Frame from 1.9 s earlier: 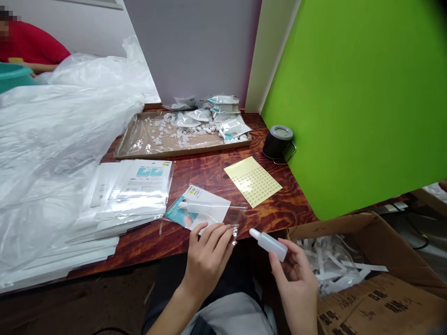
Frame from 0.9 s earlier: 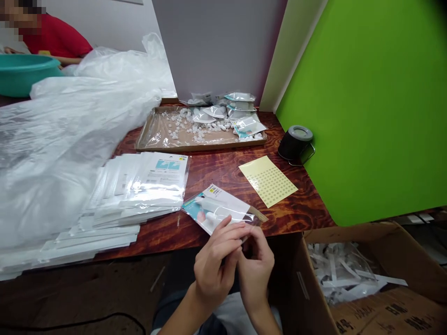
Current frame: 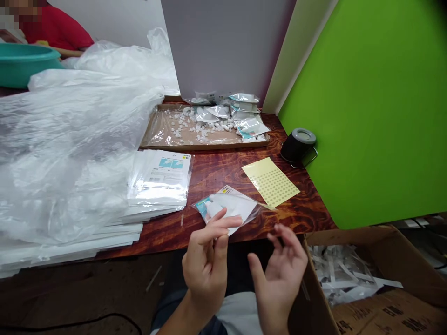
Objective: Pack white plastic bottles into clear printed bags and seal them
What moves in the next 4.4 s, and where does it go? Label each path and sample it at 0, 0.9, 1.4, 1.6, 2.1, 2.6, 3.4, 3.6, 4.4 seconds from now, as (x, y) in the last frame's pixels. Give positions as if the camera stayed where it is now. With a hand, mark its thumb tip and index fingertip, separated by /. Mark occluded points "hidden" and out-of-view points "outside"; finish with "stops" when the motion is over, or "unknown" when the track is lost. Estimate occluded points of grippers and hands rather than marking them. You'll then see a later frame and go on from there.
clear printed bag with card insert: (226, 209) (222, 231) (224, 224) (223, 233) (214, 224) (197, 238) (208, 222) (210, 225) (219, 161)
small white plastic bottle: (218, 212) (210, 231) (212, 234) (211, 233) (210, 230) (209, 228) (222, 223) (224, 226) hidden
left hand: (222, 237)/(227, 235) (230, 294)/(239, 296) (197, 216)/(205, 213) (191, 185)/(202, 169) (202, 193)/(205, 189) (212, 192)/(226, 195) (182, 183)/(180, 183) (185, 184)/(188, 188) (189, 162)/(191, 160)
right hand: (252, 249)/(276, 230) (238, 226)/(246, 210) (243, 233)/(238, 209) (246, 203)/(242, 212) (259, 198)/(241, 200) (228, 201)/(227, 204) (238, 180)/(232, 183) (236, 181)/(231, 185) (247, 161)/(243, 157)

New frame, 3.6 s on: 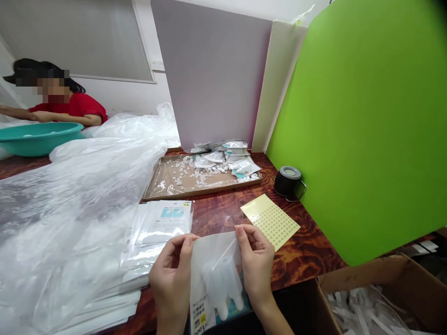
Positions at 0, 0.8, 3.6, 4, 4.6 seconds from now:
clear printed bag with card insert: (218, 281) (221, 212) (226, 257) (225, 257) (223, 251)
left hand: (192, 237)/(194, 241) (196, 215)/(198, 213) unknown
right hand: (238, 227)/(234, 231) (245, 209)/(242, 205) (248, 267)/(248, 276) (247, 269)/(250, 276) (248, 248)/(237, 258)

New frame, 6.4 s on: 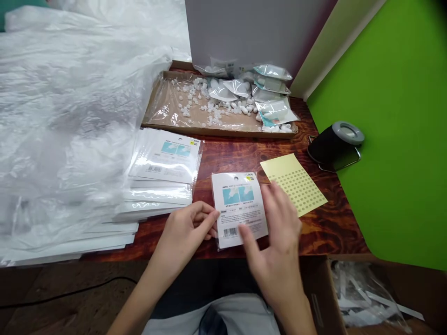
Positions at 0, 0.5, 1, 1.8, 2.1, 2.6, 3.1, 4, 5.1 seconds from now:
clear printed bag with card insert: (240, 209) (238, 209) (240, 206) (241, 210) (241, 213) (231, 208) (236, 207) (234, 211) (232, 284)
left hand: (222, 213)/(217, 220) (221, 213)/(219, 222) (214, 212)/(219, 220) (215, 226)/(223, 225) (217, 249)/(226, 257) (211, 238)/(184, 218) (225, 229)/(233, 231) (229, 264)/(238, 269) (167, 238)/(95, 167)
right hand: (240, 220)/(256, 189) (227, 220)/(222, 194) (231, 214)/(227, 190) (221, 193)/(219, 181) (218, 196)/(216, 182) (215, 187)/(217, 177) (211, 189)/(217, 172) (207, 196)/(208, 173) (279, 218)/(271, 223)

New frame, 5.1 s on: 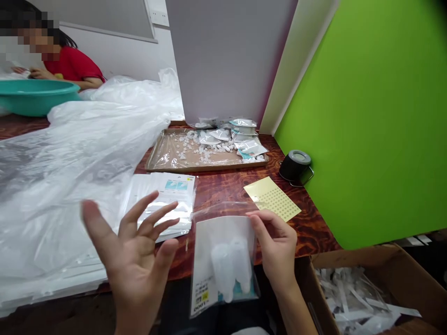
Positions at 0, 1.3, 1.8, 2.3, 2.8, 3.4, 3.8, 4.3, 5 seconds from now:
clear printed bag with card insert: (223, 262) (208, 262) (211, 272) (217, 208) (219, 231) stops
small white plastic bottle: (241, 263) (222, 266) (224, 274) hidden hidden hidden hidden hidden hidden
left hand: (185, 230)/(153, 196) (186, 231)/(185, 230) (182, 234)/(179, 234) (184, 218)/(187, 219) (191, 275)/(204, 265) (199, 249)/(201, 252) (199, 248)/(201, 248) (186, 237)/(189, 229) (199, 238)/(202, 251)
right hand: (249, 218)/(244, 220) (231, 229)/(234, 232) (236, 225)/(234, 238) (245, 207)/(243, 206) (248, 258)/(238, 258) (244, 244)/(244, 255) (215, 251)/(212, 235) (208, 243)/(207, 251) (207, 245)/(205, 249)

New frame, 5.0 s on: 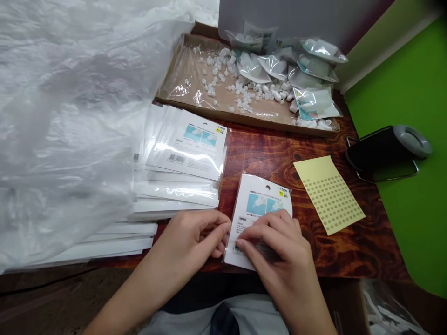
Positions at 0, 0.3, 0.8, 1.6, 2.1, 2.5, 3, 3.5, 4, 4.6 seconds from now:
clear printed bag with card insert: (257, 221) (257, 219) (258, 218) (257, 219) (258, 218) (259, 221) (255, 215) (261, 219) (258, 221) (250, 214)
left hand: (231, 226)/(233, 243) (230, 225)/(233, 245) (228, 230)/(235, 247) (231, 231)/(232, 253) (233, 227)/(234, 245) (233, 225)/(231, 238) (239, 225)/(226, 227) (238, 224)/(224, 226) (235, 228)/(224, 230) (231, 225)/(222, 231)
right hand: (242, 238)/(241, 246) (239, 234)/(242, 242) (238, 233)/(238, 240) (236, 231)/(237, 241) (235, 231)/(247, 231) (283, 235)/(288, 230) (289, 239)/(286, 241) (305, 262)/(301, 269) (302, 250)/(299, 249) (305, 249)/(311, 231)

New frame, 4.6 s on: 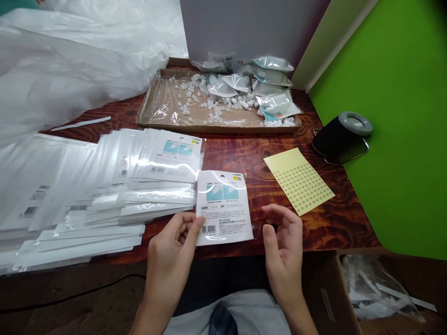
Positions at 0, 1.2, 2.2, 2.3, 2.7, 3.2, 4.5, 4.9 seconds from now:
clear printed bag with card insert: (223, 207) (222, 223) (224, 224) (225, 222) (225, 220) (232, 216) (225, 259) (231, 246)
small white plastic bottle: hidden hidden hidden hidden hidden hidden (248, 265) (250, 254)
left hand: (205, 217)/(201, 225) (210, 204)/(199, 217) (222, 203)/(205, 206) (223, 203)/(205, 206) (222, 199)/(206, 202) (206, 255)/(199, 187) (186, 220)/(190, 218) (202, 214)/(199, 209)
right hand: (266, 227)/(269, 211) (259, 248)/(247, 255) (249, 271)/(250, 286) (249, 271)/(253, 286) (249, 274)/(251, 288) (274, 258)/(271, 252) (264, 222)/(258, 213) (262, 206)/(257, 214)

